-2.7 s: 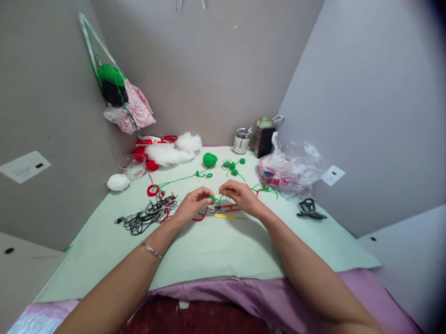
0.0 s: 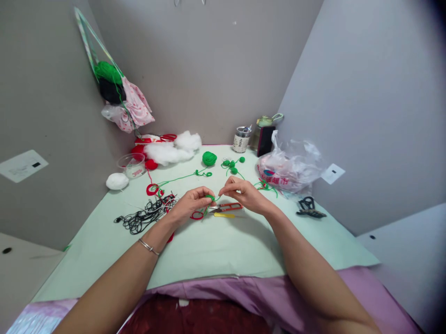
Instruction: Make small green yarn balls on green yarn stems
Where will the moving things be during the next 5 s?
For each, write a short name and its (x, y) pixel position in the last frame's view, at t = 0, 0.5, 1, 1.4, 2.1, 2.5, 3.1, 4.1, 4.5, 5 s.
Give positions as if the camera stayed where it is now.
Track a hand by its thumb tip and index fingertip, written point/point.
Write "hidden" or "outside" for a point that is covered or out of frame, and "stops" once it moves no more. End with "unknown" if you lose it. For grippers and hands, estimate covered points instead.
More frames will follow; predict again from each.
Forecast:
right hand: (224, 192)/(218, 196) (224, 192)/(219, 196) (220, 194)/(216, 195) (216, 196)/(210, 195) (215, 189)/(214, 192) (240, 169)/(239, 173) (225, 191)/(221, 194) (221, 194)/(217, 195) (215, 199)/(209, 201) (239, 171)/(238, 174)

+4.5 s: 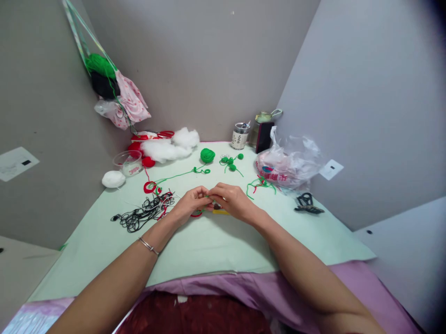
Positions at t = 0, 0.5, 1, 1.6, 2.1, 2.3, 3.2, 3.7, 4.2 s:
right hand: (213, 196)/(207, 198) (237, 168)/(236, 170) (223, 188)/(220, 191) (222, 190)/(219, 194) (222, 190)/(220, 193) (222, 190)/(220, 193) (216, 193)/(209, 194) (216, 185)/(215, 188) (223, 184)/(222, 187)

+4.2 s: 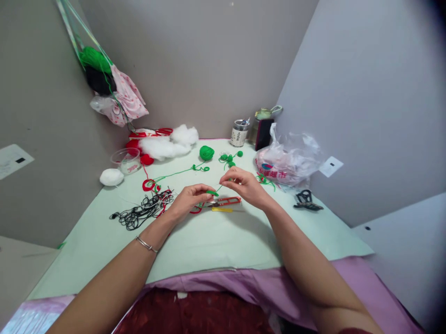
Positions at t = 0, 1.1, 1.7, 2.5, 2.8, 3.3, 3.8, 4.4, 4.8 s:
right hand: (223, 182)/(221, 184) (222, 188)/(218, 191) (220, 190)/(217, 193) (212, 189)/(209, 191) (232, 168)/(232, 172) (222, 185)/(219, 188) (223, 186)/(219, 189) (222, 188)/(218, 191) (219, 189)/(215, 190)

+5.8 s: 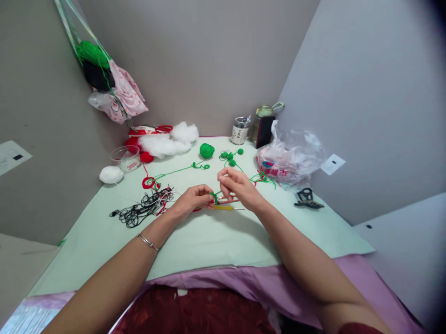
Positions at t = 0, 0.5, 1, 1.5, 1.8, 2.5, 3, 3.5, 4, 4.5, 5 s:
right hand: (223, 174)/(224, 178) (223, 181)/(220, 183) (224, 183)/(218, 186) (222, 184)/(218, 187) (223, 184)/(219, 187) (220, 186)/(214, 186) (214, 189)/(209, 192) (234, 165)/(232, 168) (224, 183)/(219, 185) (224, 184)/(219, 187) (222, 185)/(217, 188)

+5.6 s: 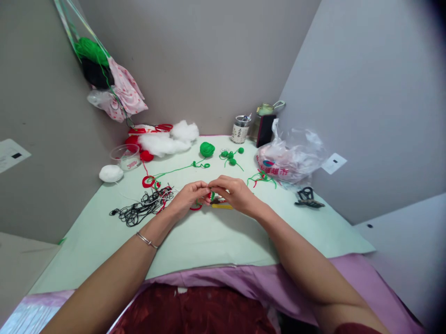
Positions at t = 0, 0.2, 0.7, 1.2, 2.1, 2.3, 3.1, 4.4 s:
small green crocheted piece with yarn tail: (213, 196) (212, 195) (212, 192) (209, 190) (211, 194) (210, 197) (207, 192) (201, 183)
red thread snips: (220, 199) (220, 199) (220, 199) (220, 199) (220, 199) (220, 199) (220, 199) (210, 184)
left hand: (214, 190)/(212, 191) (214, 192)/(212, 194) (212, 190)/(212, 188) (210, 188)/(210, 187) (212, 190)/(210, 193) (213, 192)/(209, 194) (210, 187)/(210, 188) (201, 182)/(199, 184)
right hand: (214, 187)/(208, 189) (214, 185)/(212, 188) (224, 174)/(224, 178) (224, 182)/(220, 185) (215, 187)/(208, 188) (213, 188)/(209, 190) (229, 166)/(230, 169) (216, 187)/(216, 193)

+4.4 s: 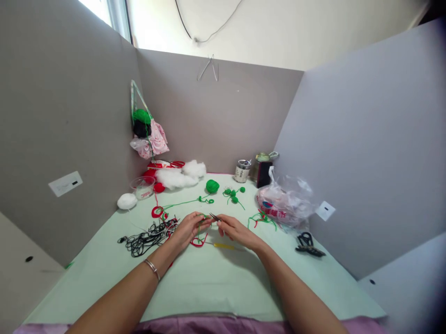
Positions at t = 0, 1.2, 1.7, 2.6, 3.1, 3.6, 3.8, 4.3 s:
small green crocheted piece with yarn tail: (206, 218) (206, 220) (205, 220) (184, 220) stops
red thread snips: (217, 219) (214, 239) (212, 244) (226, 255) stops
bunch of green and red yarn scraps: (262, 220) (262, 220) (262, 220) (262, 220) (262, 220) (254, 219) (253, 219) (231, 231)
metal yarn needle: hidden hidden hidden (209, 222) (211, 228) (213, 231) (213, 231) (218, 222)
left hand: (207, 216)/(205, 218) (209, 221)/(206, 221) (208, 220)/(205, 219) (207, 224)/(212, 221) (209, 222)/(210, 223) (211, 223)/(211, 224) (211, 223)/(211, 223) (216, 225)/(218, 219)
right hand: (220, 222)/(219, 229) (212, 219)/(212, 228) (214, 219)/(213, 228) (216, 224)/(213, 225) (219, 217)/(217, 219) (255, 211)/(253, 212) (251, 202)/(252, 201) (225, 218)/(225, 220)

